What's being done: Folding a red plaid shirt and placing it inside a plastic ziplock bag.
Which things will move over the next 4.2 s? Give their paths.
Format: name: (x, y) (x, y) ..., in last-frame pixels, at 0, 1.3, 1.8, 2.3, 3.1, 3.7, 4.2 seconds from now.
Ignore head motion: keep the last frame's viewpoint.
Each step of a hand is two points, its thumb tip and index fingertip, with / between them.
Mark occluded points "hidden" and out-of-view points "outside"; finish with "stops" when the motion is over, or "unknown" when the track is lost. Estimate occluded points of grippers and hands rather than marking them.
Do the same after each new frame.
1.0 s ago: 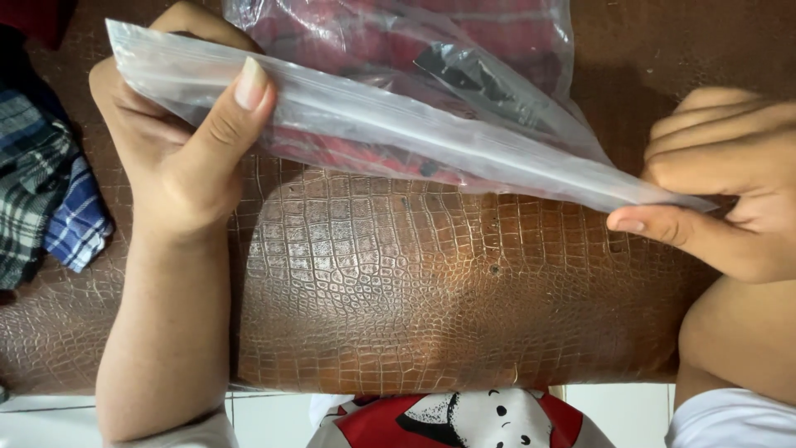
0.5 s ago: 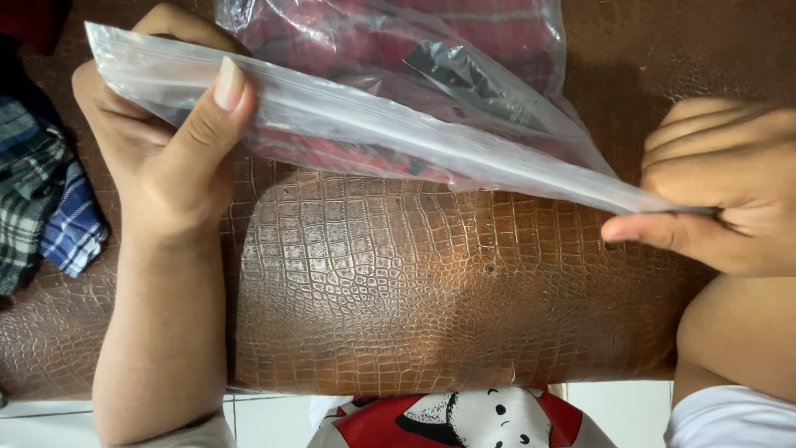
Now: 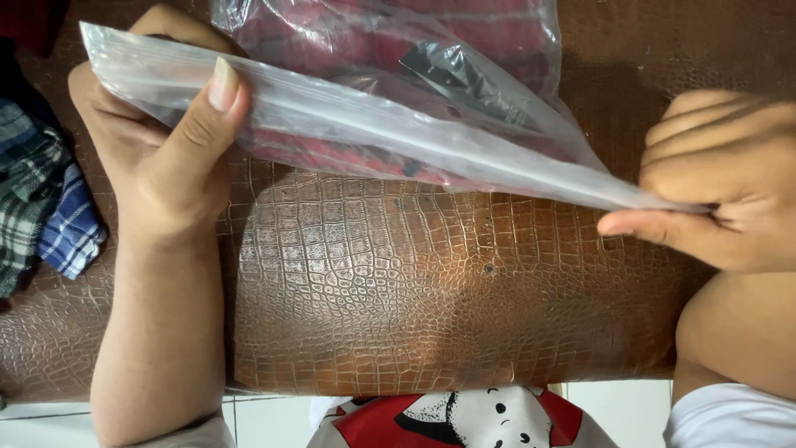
clear ziplock bag with red plaid shirt: (392, 65) (408, 72) (403, 43) (403, 43) (403, 43) (404, 37) (406, 50)
left hand: (238, 84)/(230, 67) (406, 252)/(394, 113) unknown
right hand: (603, 228)/(675, 234) (496, 256)/(467, 131) unknown

